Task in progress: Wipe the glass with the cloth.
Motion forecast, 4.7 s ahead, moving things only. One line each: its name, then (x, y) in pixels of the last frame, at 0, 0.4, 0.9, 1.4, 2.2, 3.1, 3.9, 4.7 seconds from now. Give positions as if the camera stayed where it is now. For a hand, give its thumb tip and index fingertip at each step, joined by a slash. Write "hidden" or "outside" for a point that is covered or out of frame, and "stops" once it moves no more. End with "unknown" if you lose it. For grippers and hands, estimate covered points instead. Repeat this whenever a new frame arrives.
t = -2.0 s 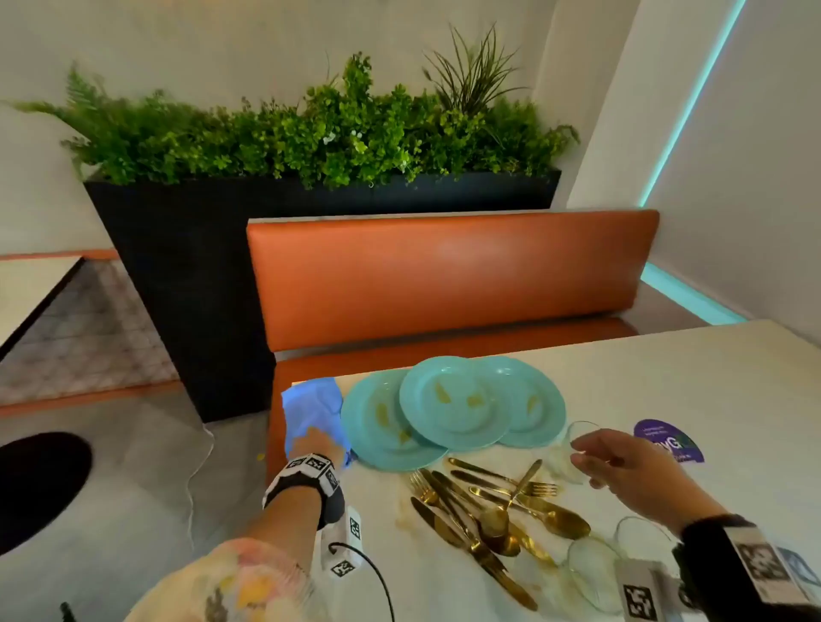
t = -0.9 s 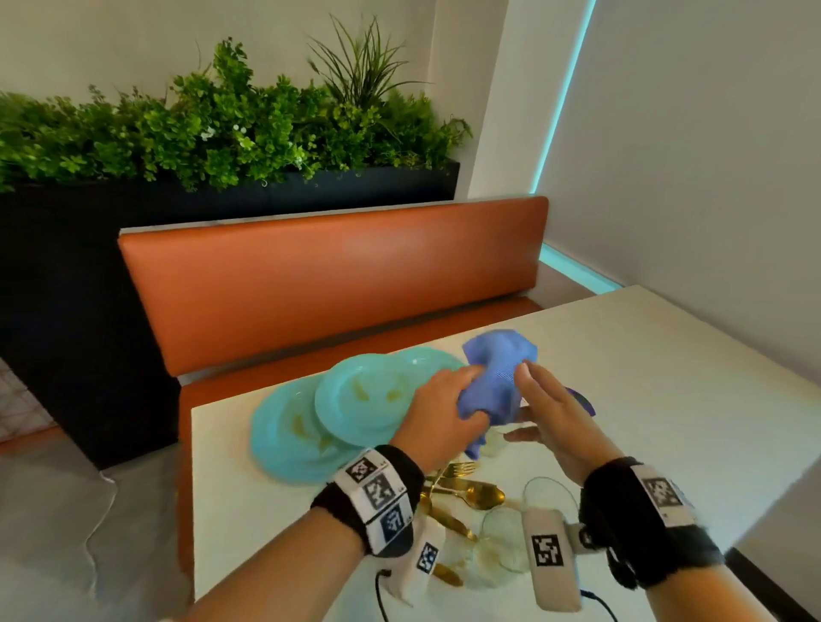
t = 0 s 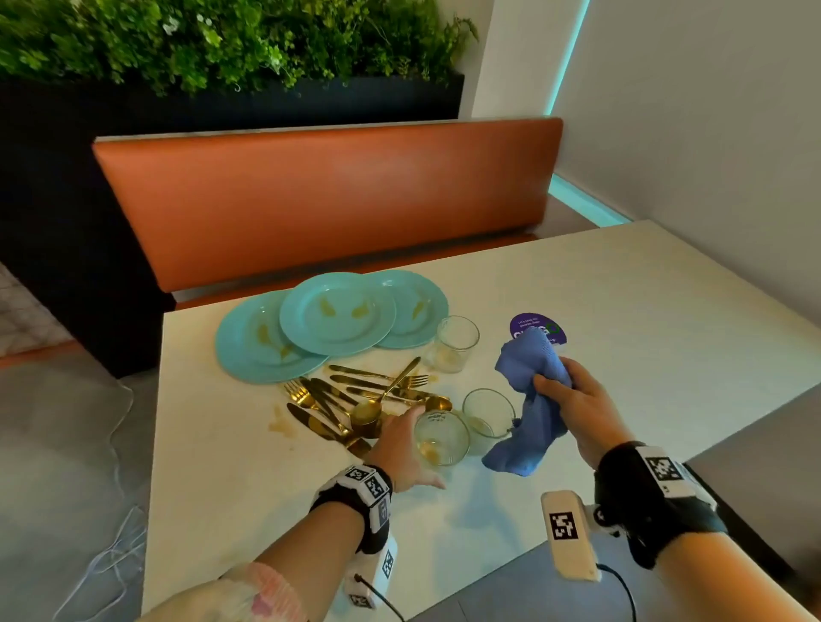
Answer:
blue cloth: (531, 399) (510, 418) (551, 428) (551, 406) (522, 471) (470, 468) (411, 380) (418, 384)
clear drinking glass: (440, 439) (453, 431) (480, 434) (482, 423) (462, 414) (448, 422) (252, 425) (206, 432)
left hand: (452, 484)/(421, 403) (468, 472)/(445, 406) (476, 461)/(501, 389) (468, 451)/(509, 380) (443, 439)/(486, 369) (456, 441)/(472, 390) (286, 447)/(235, 404) (298, 404)/(229, 363)
right hand: (535, 376)/(534, 363) (501, 402)/(496, 390) (484, 487)/(458, 458) (475, 441)/(466, 423) (460, 428)/(442, 422) (453, 457)/(449, 447) (414, 379)/(407, 365) (403, 356)/(403, 366)

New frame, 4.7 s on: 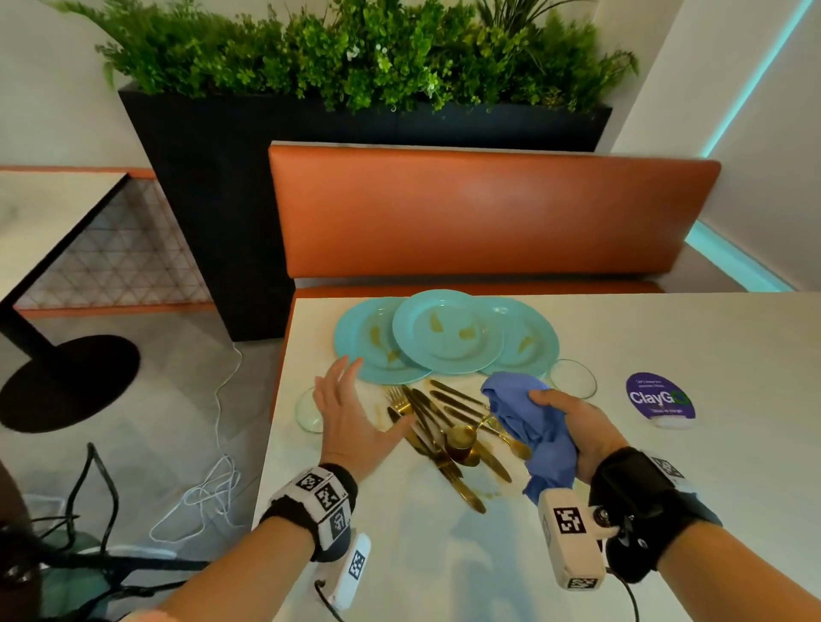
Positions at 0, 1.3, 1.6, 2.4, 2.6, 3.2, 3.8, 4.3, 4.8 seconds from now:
blue cloth: (535, 427) (658, 547) (674, 495) (665, 543) (601, 607) (565, 572) (466, 514) (482, 527) (572, 465)
clear drinking glass: hidden (650, 482) (612, 489) (590, 542) (584, 527) (487, 575) (335, 481) (321, 471) (321, 471)
left hand: (414, 415)/(361, 361) (641, 498)/(666, 451) (584, 517)/(633, 456) (568, 562)/(608, 491) (561, 550)/(596, 485) (470, 618)/(504, 532) (361, 515)/(328, 453) (358, 527)/(309, 518) (505, 414)/(462, 394)
right hand: (526, 395)/(520, 403) (615, 479)/(609, 472) (592, 494)/(573, 477) (569, 540)/(552, 529) (554, 518)/(553, 522) outside/(464, 599) (474, 495)/(454, 455) (486, 492)/(471, 454) (583, 444)/(563, 413)

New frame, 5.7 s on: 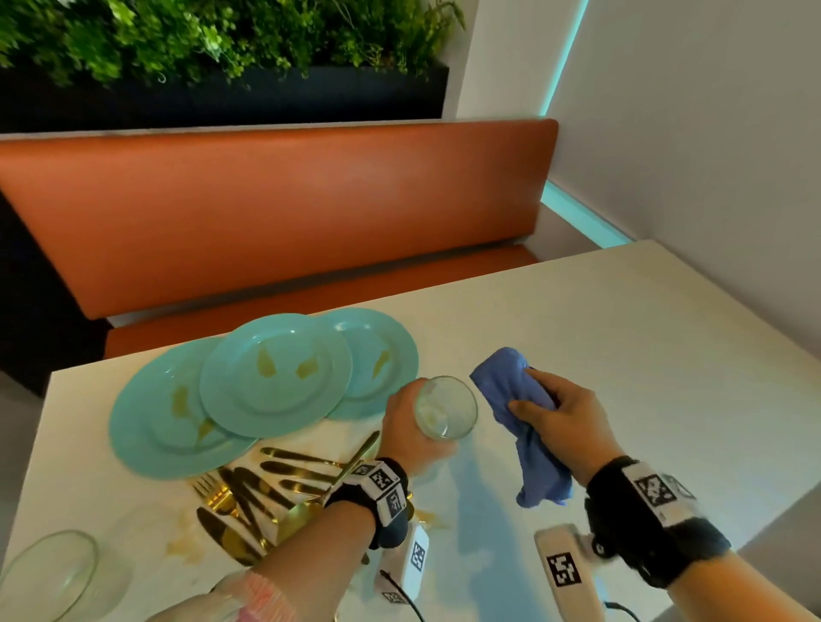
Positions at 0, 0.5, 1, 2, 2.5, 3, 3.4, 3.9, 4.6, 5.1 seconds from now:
blue cloth: (523, 421) (448, 547) outside outside outside outside outside outside outside outside
clear drinking glass: (444, 409) (388, 553) outside outside outside outside outside outside outside outside
left hand: (459, 441)/(432, 383) (393, 574)/(394, 493) outside outside outside outside outside outside outside outside
right hand: (513, 405)/(509, 383) (383, 568)/(383, 548) outside outside outside outside outside outside/(307, 617) outside/(239, 616) outside

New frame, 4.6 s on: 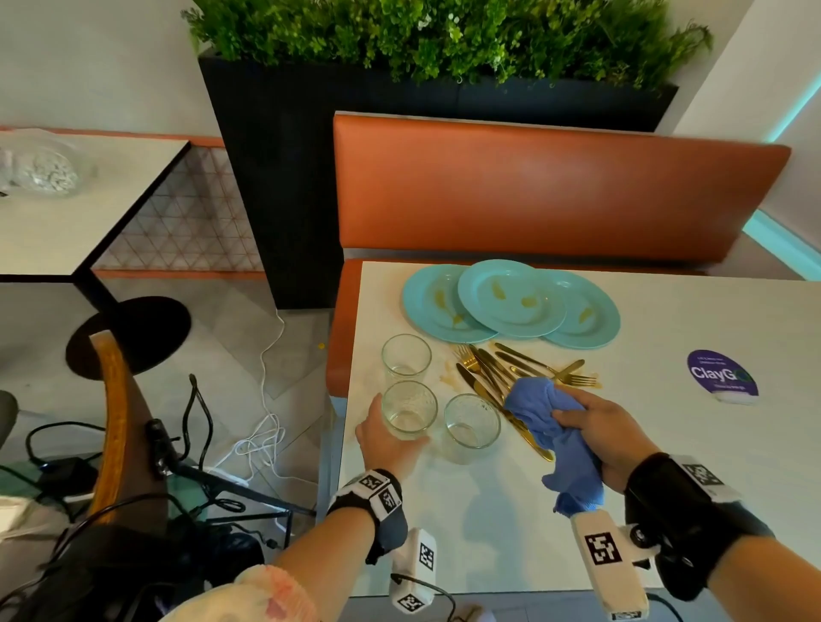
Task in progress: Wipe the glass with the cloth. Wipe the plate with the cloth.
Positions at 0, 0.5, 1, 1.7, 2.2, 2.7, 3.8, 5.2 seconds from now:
blue cloth: (558, 436) (493, 383) (533, 393) (502, 474) (538, 429) (607, 333) (630, 323) (648, 370)
clear drinking glass: (409, 409) (420, 404) (392, 410) (406, 404) stops
large turquoise plate: (512, 299) (512, 299) (512, 299) (512, 299) (512, 299) (514, 294) (585, 312) (689, 325)
left hand: (434, 438)/(389, 397) (440, 435)/(413, 377) (422, 435)/(389, 400) (445, 440)/(379, 359) (485, 331)/(472, 305) (479, 293)/(474, 305) (526, 260)/(528, 255) (610, 274)/(638, 270)
right hand: (552, 413)/(539, 398) (484, 420)/(450, 407) (553, 379)/(531, 349) (505, 441)/(494, 433) (551, 398)/(527, 382) (617, 320)/(603, 300) (633, 328)/(609, 312) (640, 416)/(618, 366)

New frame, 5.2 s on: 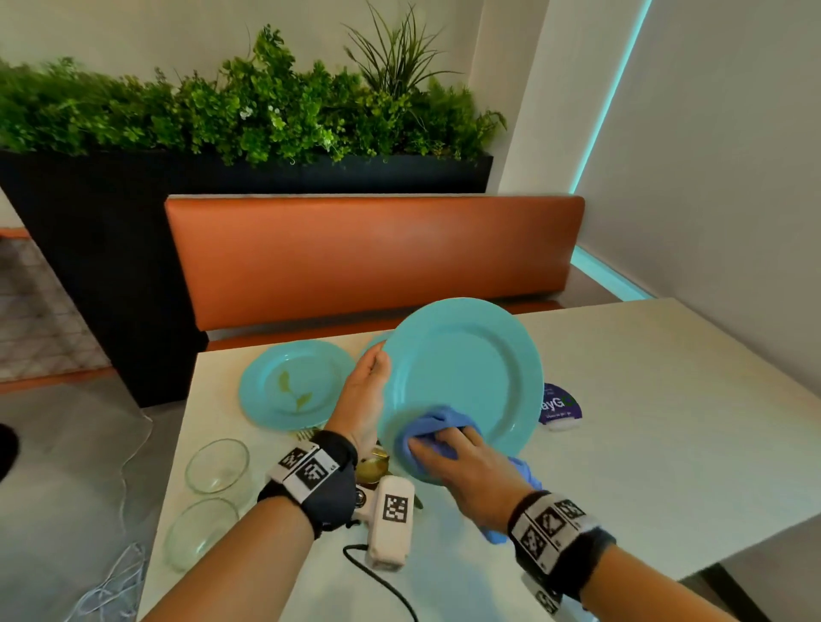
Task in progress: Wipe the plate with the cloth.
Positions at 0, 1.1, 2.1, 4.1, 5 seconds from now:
blue cloth: (443, 436) (428, 416) (579, 522) (458, 397) (471, 350)
large turquoise plate: (462, 389) (453, 442) (494, 558) (494, 550) (494, 550)
large turquoise plate: (296, 385) (296, 385) (296, 385) (298, 370) (425, 339)
left hand: (386, 352)/(408, 346) (393, 385)/(413, 377) (439, 523)/(431, 516) (273, 379)/(264, 388) (354, 306)/(370, 301)
right hand: (444, 484)/(412, 440) (408, 453)/(395, 410) (569, 469)/(582, 441) (446, 361)/(460, 342) (469, 369)/(453, 344)

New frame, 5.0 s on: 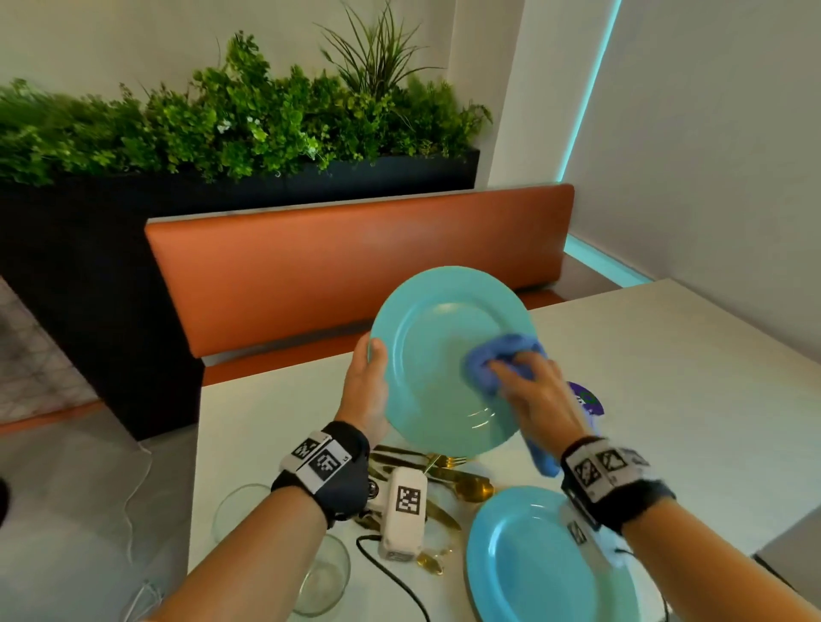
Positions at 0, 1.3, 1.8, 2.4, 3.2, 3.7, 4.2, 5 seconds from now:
blue cloth: (505, 369) (534, 357) (492, 378) (641, 436) (647, 479) (596, 417) (525, 390) (466, 346)
large turquoise plate: (454, 360) (467, 381) (492, 393) (516, 461) (536, 566) stops
small turquoise plate: (421, 377) (421, 377) (421, 377) (421, 377) (421, 377) (421, 377) (425, 382) (465, 318)
left hand: (378, 335)/(394, 327) (399, 344)/(411, 327) (426, 350)/(437, 339) (457, 430)/(463, 415) (486, 540)/(471, 513) (441, 403)/(430, 406) (392, 389)/(384, 399) (399, 298)/(414, 299)
right hand: (504, 389)/(487, 365) (514, 333)/(510, 301) (483, 363)/(466, 322) (651, 395)/(645, 369) (646, 436)/(645, 414) (590, 375)/(590, 360) (520, 356)/(526, 347) (457, 365)/(444, 350)

